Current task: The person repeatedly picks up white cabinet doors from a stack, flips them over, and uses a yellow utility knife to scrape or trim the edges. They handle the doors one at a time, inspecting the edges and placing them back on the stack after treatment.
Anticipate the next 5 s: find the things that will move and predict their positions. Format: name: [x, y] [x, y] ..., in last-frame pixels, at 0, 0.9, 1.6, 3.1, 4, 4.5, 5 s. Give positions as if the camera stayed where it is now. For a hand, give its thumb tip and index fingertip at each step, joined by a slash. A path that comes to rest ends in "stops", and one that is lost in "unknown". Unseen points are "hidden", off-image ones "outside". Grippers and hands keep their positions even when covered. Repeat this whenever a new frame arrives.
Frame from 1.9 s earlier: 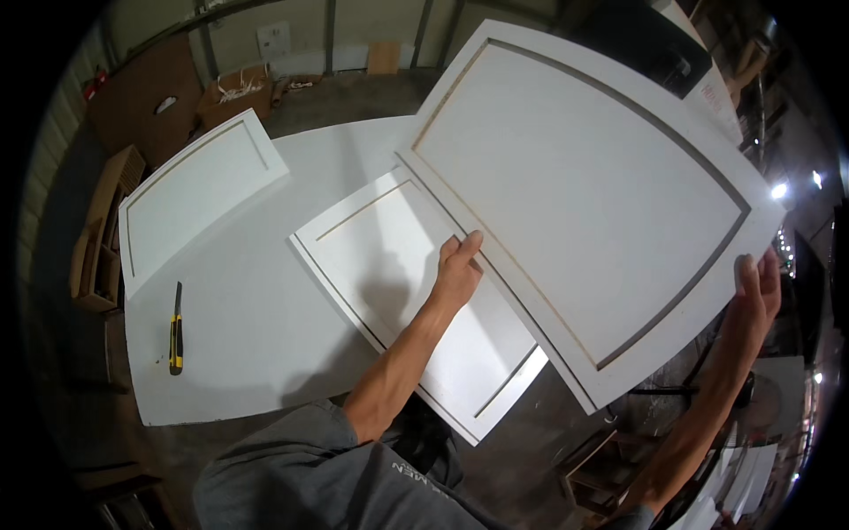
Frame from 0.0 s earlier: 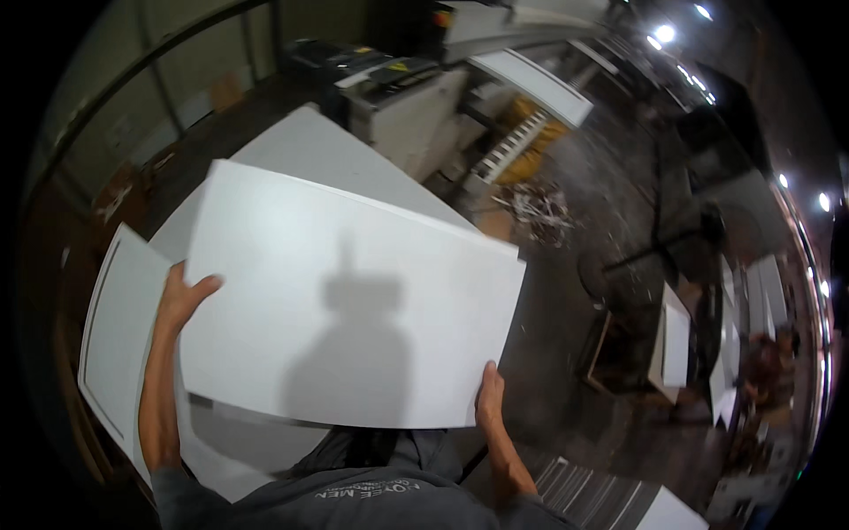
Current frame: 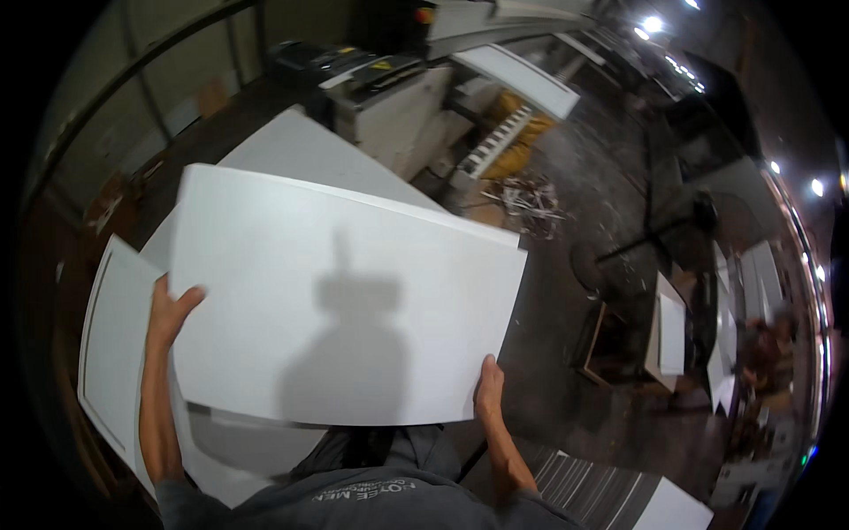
white cabinet door: [345, 298] [432, 296] outside outside outside hidden hidden
white cabinet door: [349, 288] [379, 268] [440, 519] hidden hidden hidden hidden
white cabinet door: [517, 79] [517, 79] [517, 79] [517, 79] [517, 79] [445, 144] [458, 134]
left hand: [200, 289]/[189, 270] [175, 297]/[178, 277] [249, 356]/[256, 317] outside [438, 491]/[438, 491] [371, 271]/[376, 273] [358, 143]/[362, 153]
right hand: [493, 359]/[476, 358] [525, 318]/[526, 295] outside outside [457, 517]/[458, 508] [499, 221]/[496, 226] [539, 158]/[532, 163]

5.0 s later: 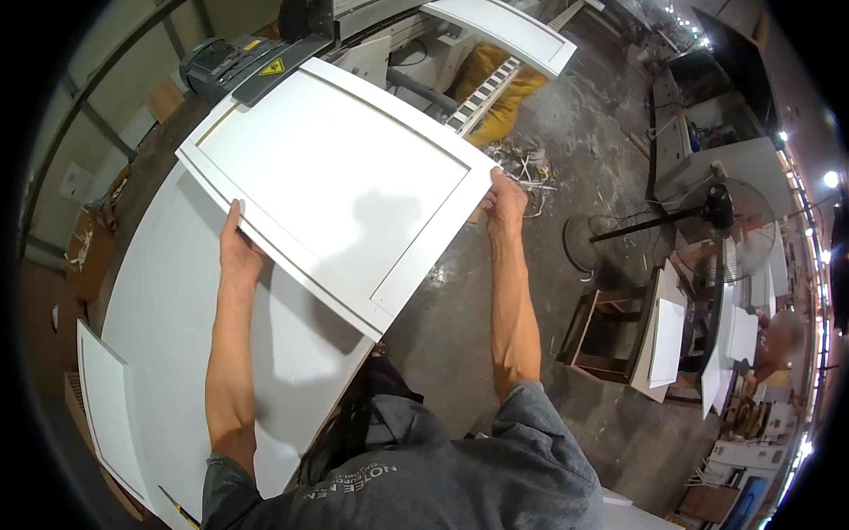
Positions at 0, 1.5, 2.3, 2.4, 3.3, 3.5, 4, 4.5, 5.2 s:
white cabinet door: [338, 188] [265, 348] [261, 371] [262, 362] [332, 305] stops
white cabinet door: [504, 29] [504, 29] [504, 29] [504, 29] [318, 237] [318, 244] [314, 265] [299, 293] [261, 367]
yellow utility knife: [183, 511] [183, 511] [183, 511] [183, 511] [183, 511] [183, 511] [183, 511] [184, 485] [271, 523]
left hand: [238, 203]/[255, 203] [265, 431]/[248, 402] [348, 458]/[353, 435] [346, 454]/[350, 432] [251, 284]/[258, 277] [256, 296]/[260, 287] [264, 324]/[268, 320] [172, 468]/[160, 473] [254, 513]/[244, 509]
right hand: [496, 170]/[487, 176] [386, 370]/[390, 344] [421, 313]/[413, 308] [446, 287]/[436, 280] [447, 255]/[440, 249] [449, 249]/[449, 235] [441, 311]/[442, 295] [381, 410]/[384, 405] [311, 441]/[289, 433]

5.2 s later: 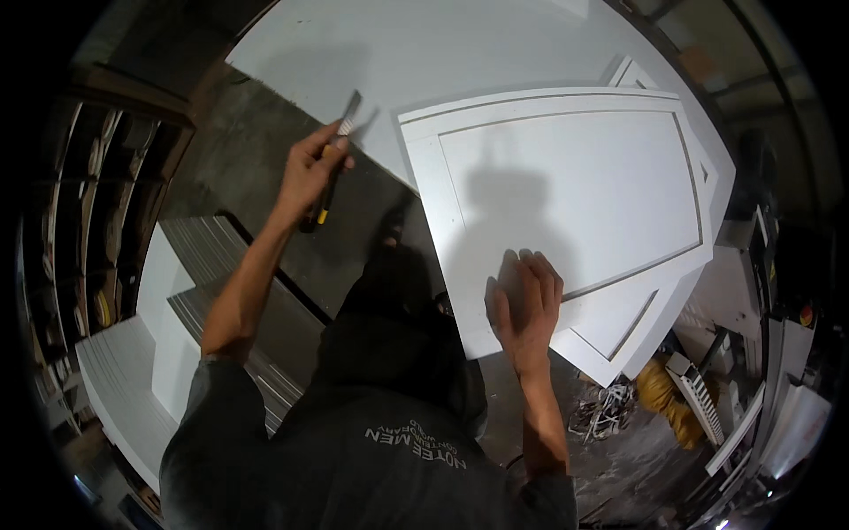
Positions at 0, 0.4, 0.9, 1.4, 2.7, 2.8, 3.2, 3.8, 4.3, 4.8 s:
white cabinet door: [557, 212] [514, 351] [505, 365] [470, 316] [420, 292] [418, 287] [427, 281] [434, 325] [614, 233] hidden
yellow utility knife: [330, 170] [404, 349] [402, 333] [310, 216] [295, 225] [292, 231] [372, 354] [379, 379] [299, 135] hidden
left hand: [348, 144]/[349, 123] [431, 346]/[468, 327] [433, 312]/[453, 271] [364, 152]/[385, 126] [376, 146]/[400, 118] [376, 156]/[404, 129] [440, 332]/[467, 331] [420, 382]/[440, 371] [351, 71]/[351, 38] [405, 76]/[428, 19]
right hand: [504, 291]/[520, 264] [508, 291]/[510, 267] [512, 294]/[509, 269] [510, 295]/[507, 271] [512, 295]/[505, 274] [512, 295]/[504, 274] [517, 294]/[505, 272] [509, 304]/[510, 282] [469, 340]/[480, 327] [500, 405]/[520, 372]

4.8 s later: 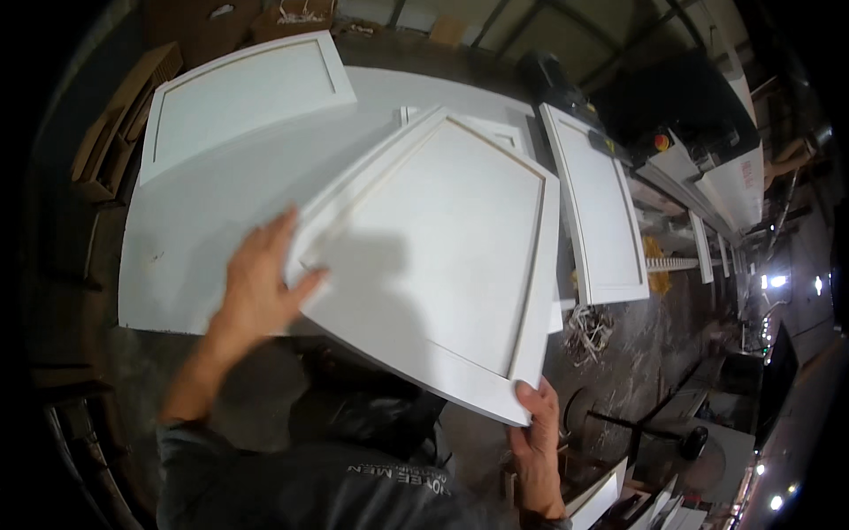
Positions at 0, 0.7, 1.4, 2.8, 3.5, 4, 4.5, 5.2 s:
white cabinet door: [488, 143] [488, 143] [488, 143] [443, 222] [433, 233] [323, 387] hidden hidden
white cabinet door: [431, 258] [565, 217] [431, 250] [405, 248] [390, 255] [268, 382] [252, 516] outside
left hand: [310, 269]/[291, 216] [446, 331]/[445, 330] [411, 125]/[386, 110] [244, 114]/[265, 97] [246, 115]/[267, 107] [203, 141]/[231, 139] [243, 403]/[259, 379] outside/[293, 524]
right hand: [514, 385]/[506, 363] [681, 384]/[692, 295] [490, 377]/[506, 376] [493, 398]/[505, 371] [491, 405]/[500, 375] outside/[313, 519] outside outside

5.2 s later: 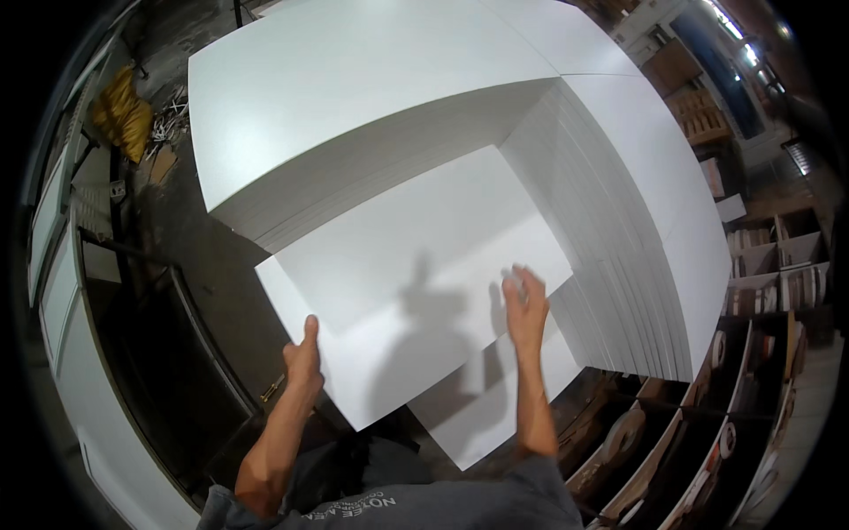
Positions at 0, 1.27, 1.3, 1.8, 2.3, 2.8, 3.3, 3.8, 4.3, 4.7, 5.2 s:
white cabinet door: [414, 281] hidden hidden hidden hidden hidden hidden hidden hidden [274, 303] [274, 303]
white cabinet door: [58, 291] [58, 291] [58, 291] [58, 291] [58, 291] [58, 291] [77, 286] [90, 294] [68, 253] [56, 292] [49, 289]
white cabinet door: [48, 212] [48, 212] [48, 212] [46, 234] [38, 267] [37, 293] [58, 291] [70, 295] [63, 309] [56, 302] [57, 296]
left hand: [315, 316]/[306, 336] [63, 321]/[68, 319] [60, 315]/[65, 312] [42, 273]/[47, 272] [41, 304]/[49, 305] [62, 391]/[65, 392] [54, 365]/[52, 379] [73, 384]/[81, 400] [66, 400]/[77, 417] unknown
right hand: [506, 283]/[514, 270] [67, 198]/[77, 199] [64, 192]/[74, 191] [67, 166]/[71, 172] [50, 175]/[55, 167] [55, 269]/[49, 272] [73, 238]/[88, 226] [90, 216]/[105, 219] [79, 209]/[97, 214] [70, 212]/[80, 215] [73, 213]/[77, 211]

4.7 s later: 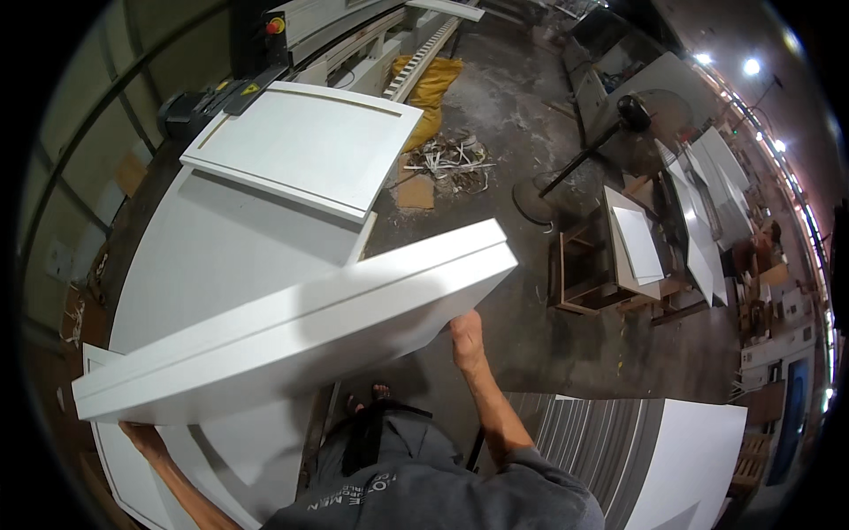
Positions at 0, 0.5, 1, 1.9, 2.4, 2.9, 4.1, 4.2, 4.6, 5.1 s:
white cabinet door: [292, 302] [283, 290] [351, 414] hidden hidden hidden hidden hidden hidden hidden
white cabinet door: [299, 342] [311, 344] [384, 518] outside outside outside hidden hidden hidden hidden
white cabinet door: [305, 146] [305, 146] [305, 146] [305, 146] [305, 146] [305, 146] [305, 151] [301, 162] [277, 230] [261, 291]
left hand: [117, 420]/[118, 394] [123, 417]/[123, 391] [164, 434]/[166, 396] outside outside outside [244, 188]/[257, 197] [248, 184]/[258, 188] [224, 277]/[229, 274] [200, 354]/[205, 370]
right hand: [456, 318]/[439, 307] [453, 318]/[440, 296] outside/[499, 507] outside outside outside [393, 149]/[391, 159] [396, 154]/[393, 162] [386, 184]/[379, 184] [393, 235]/[393, 242]

